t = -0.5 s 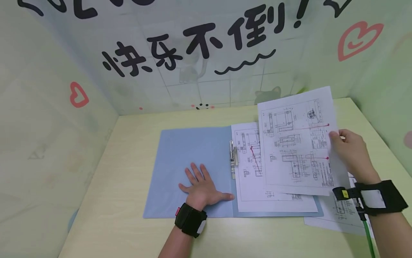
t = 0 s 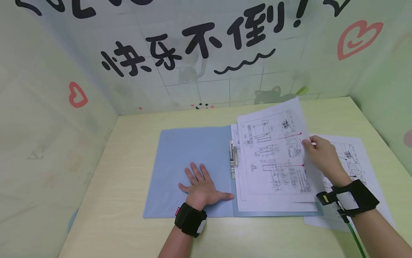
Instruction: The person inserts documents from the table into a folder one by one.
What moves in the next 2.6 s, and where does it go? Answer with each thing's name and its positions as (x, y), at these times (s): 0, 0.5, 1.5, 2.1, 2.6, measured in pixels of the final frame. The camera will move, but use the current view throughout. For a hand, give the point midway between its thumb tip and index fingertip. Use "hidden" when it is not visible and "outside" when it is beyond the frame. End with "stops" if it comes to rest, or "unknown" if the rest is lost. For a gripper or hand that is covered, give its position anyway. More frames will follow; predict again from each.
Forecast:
drawing sheet with thin red lines: (276, 154) (269, 160) (270, 164) stops
right hand: (296, 141) (290, 146) (292, 147) (330, 158) (354, 173)

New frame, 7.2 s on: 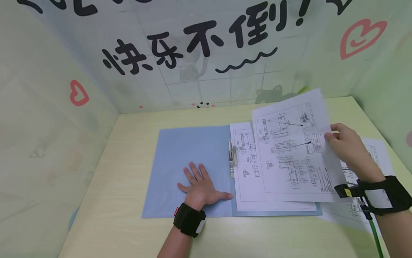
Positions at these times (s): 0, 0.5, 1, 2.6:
drawing sheet with thin black lines: (295, 150) (275, 153) (269, 160) (269, 165)
right hand: (318, 130) (295, 134) (287, 141) unknown

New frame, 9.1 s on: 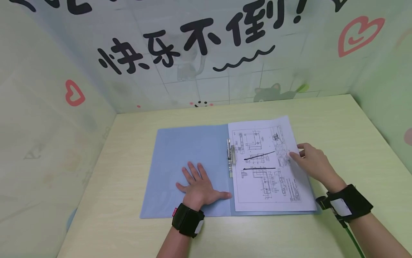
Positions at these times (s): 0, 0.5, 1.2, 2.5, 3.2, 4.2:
right hand: (288, 148) (293, 148) (248, 144) (225, 147) (224, 163) (235, 158)

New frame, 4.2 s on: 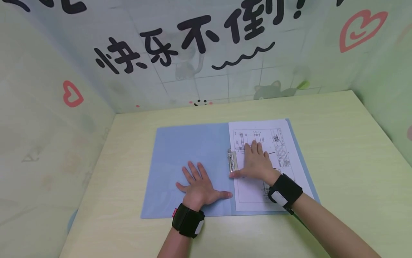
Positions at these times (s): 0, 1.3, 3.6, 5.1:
light blue folder with metal clip: (228, 169) (228, 169) (226, 169) (262, 164)
right hand: (235, 158) (257, 165) unknown

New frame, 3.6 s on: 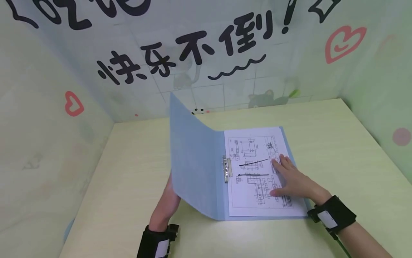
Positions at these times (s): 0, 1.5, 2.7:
light blue folder with metal clip: (222, 172) (257, 168) (253, 176)
left hand: (181, 161) (234, 176) (231, 183)

